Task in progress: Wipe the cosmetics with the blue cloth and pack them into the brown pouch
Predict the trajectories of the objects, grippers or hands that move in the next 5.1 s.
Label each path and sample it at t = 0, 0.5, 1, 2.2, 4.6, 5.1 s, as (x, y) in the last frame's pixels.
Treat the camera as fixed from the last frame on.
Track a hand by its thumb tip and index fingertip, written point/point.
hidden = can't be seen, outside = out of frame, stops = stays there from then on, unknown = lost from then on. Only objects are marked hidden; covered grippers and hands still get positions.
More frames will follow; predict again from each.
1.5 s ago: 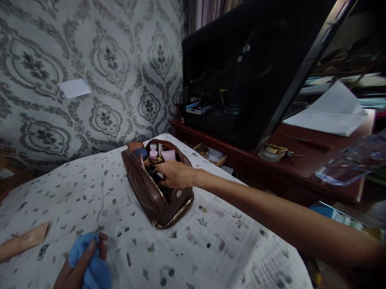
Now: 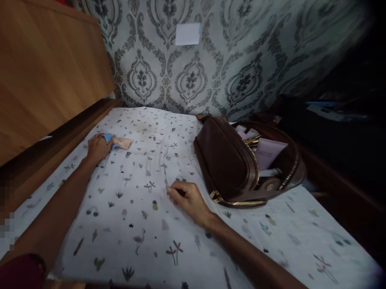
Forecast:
blue cloth: (109, 140) (117, 141) (128, 151) (182, 175) (156, 166) (155, 167)
beige cosmetic tube: (118, 143) (125, 147) (109, 154) (144, 173) (175, 194) (164, 184)
left hand: (113, 137)/(108, 139) (122, 138)/(115, 143) (135, 144)/(129, 150) (179, 177)/(175, 173) (153, 159)/(159, 161) (157, 156)/(150, 166)
right hand: (167, 187)/(175, 201) (173, 184)/(172, 185) (173, 186)/(172, 178) (169, 195)/(173, 191) (174, 190)/(162, 190) (165, 194)/(165, 177)

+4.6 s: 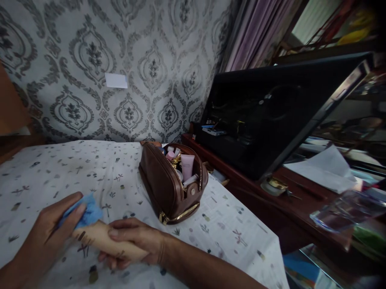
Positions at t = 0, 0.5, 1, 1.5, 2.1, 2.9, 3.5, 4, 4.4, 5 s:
blue cloth: (84, 213) (85, 215) (68, 234) (67, 236) (65, 241) (71, 250) (62, 228) (123, 216) (73, 230) (87, 220)
beige cosmetic tube: (109, 242) (100, 232) (111, 223) (106, 223) (110, 238) (112, 224) (97, 221) (83, 231) (95, 225) (103, 215)
left hand: (80, 205)/(89, 204) (87, 198)/(78, 216) (80, 213)/(94, 192) (84, 204)/(87, 205) (85, 205)/(97, 197) (93, 246)/(104, 230) (79, 228)/(72, 226) (119, 228)/(122, 206) (81, 252)/(76, 234) (75, 226)/(78, 218)
right hand: (105, 237)/(96, 243) (101, 247)/(102, 222) (105, 224)/(105, 227) (101, 236)/(104, 221) (104, 227)/(100, 237) (109, 222)/(115, 207) (121, 203)/(128, 211) (110, 221)/(123, 221) (113, 216)/(119, 215) (119, 206)/(125, 206)

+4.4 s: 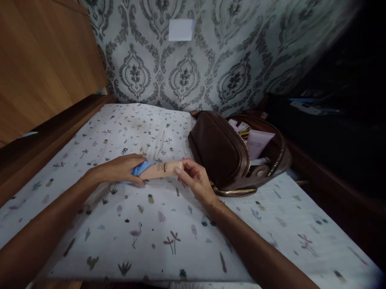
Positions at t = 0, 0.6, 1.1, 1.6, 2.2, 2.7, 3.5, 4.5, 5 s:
blue cloth: (141, 168) (149, 165) (158, 169) (146, 169) (154, 178) (147, 182) (242, 131) (218, 147) (229, 149)
beige cosmetic tube: (157, 170) (161, 166) (168, 171) (162, 172) (162, 178) (171, 184) (292, 142) (258, 142) (252, 141)
left hand: (147, 184)/(143, 172) (142, 166)/(143, 162) (161, 184)/(157, 168) (148, 181)/(142, 168) (155, 195)/(157, 179) (146, 182)/(158, 174) (243, 125)/(246, 131) (217, 144)/(222, 148) (227, 145)/(234, 149)
right hand: (174, 168)/(176, 170) (178, 162)/(180, 165) (168, 177)/(168, 165) (175, 165)/(174, 166) (166, 182)/(169, 173) (185, 196)/(182, 179) (311, 164)/(301, 150) (279, 161)/(267, 162) (267, 156)/(255, 160)

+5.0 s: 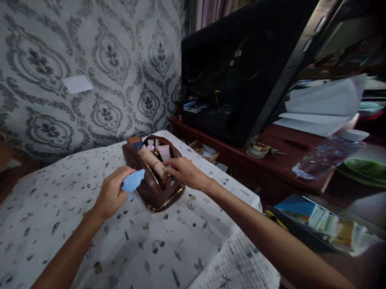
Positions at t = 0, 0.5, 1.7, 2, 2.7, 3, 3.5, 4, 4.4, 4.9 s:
blue cloth: (133, 181) (134, 182) (155, 158) (156, 152) (151, 153) (146, 149) (149, 156) (127, 141) (135, 148) (128, 143)
beige cosmetic tube: (152, 161) (151, 159) (158, 166) (159, 165) hidden hidden hidden (149, 161) stops
pink cosmetic tube: (164, 153) (164, 153) (164, 153) (164, 156) (160, 157) (155, 156) (152, 151) (149, 146) (151, 151) (149, 150)
left hand: (129, 179)/(138, 177) (130, 180)/(138, 180) (151, 158)/(159, 148) (151, 152)/(162, 152) (147, 155)/(157, 153) (147, 150)/(156, 141) (145, 156)/(160, 153) (135, 138)/(141, 135) (137, 142)/(146, 138) (129, 140)/(137, 141)
right hand: (164, 168)/(162, 172) (157, 168)/(163, 172) (159, 167)/(168, 149) (160, 166)/(168, 149) (146, 168)/(160, 148) (139, 171)/(158, 149) (140, 171)/(161, 147) (140, 171)/(161, 147) (141, 171)/(157, 152) (141, 171)/(158, 149)

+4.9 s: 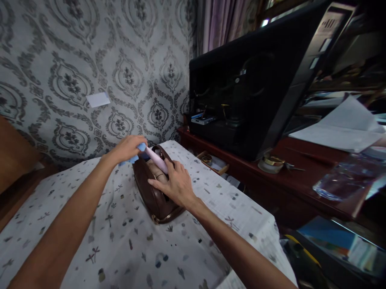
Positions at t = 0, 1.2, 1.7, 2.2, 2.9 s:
blue cloth: (138, 153) (142, 175) (141, 163) (138, 159) (136, 154)
left hand: (139, 149)/(146, 151) (145, 168)/(158, 164) (151, 152)/(154, 152) (142, 144)/(144, 147) (141, 145)/(143, 145)
right hand: (148, 180)/(165, 159) (150, 181)/(162, 162) (146, 180)/(158, 163) (143, 181)/(155, 163) (143, 182)/(155, 158)

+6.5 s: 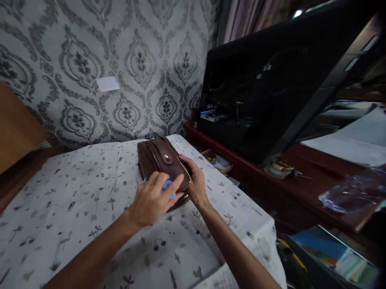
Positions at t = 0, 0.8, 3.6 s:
blue cloth: (168, 189) (160, 187) hidden
left hand: (174, 186)/(180, 175) (170, 189)/(169, 187) (152, 133)/(149, 133)
right hand: (179, 169)/(177, 157) (158, 165)/(171, 150) (153, 171)/(163, 154)

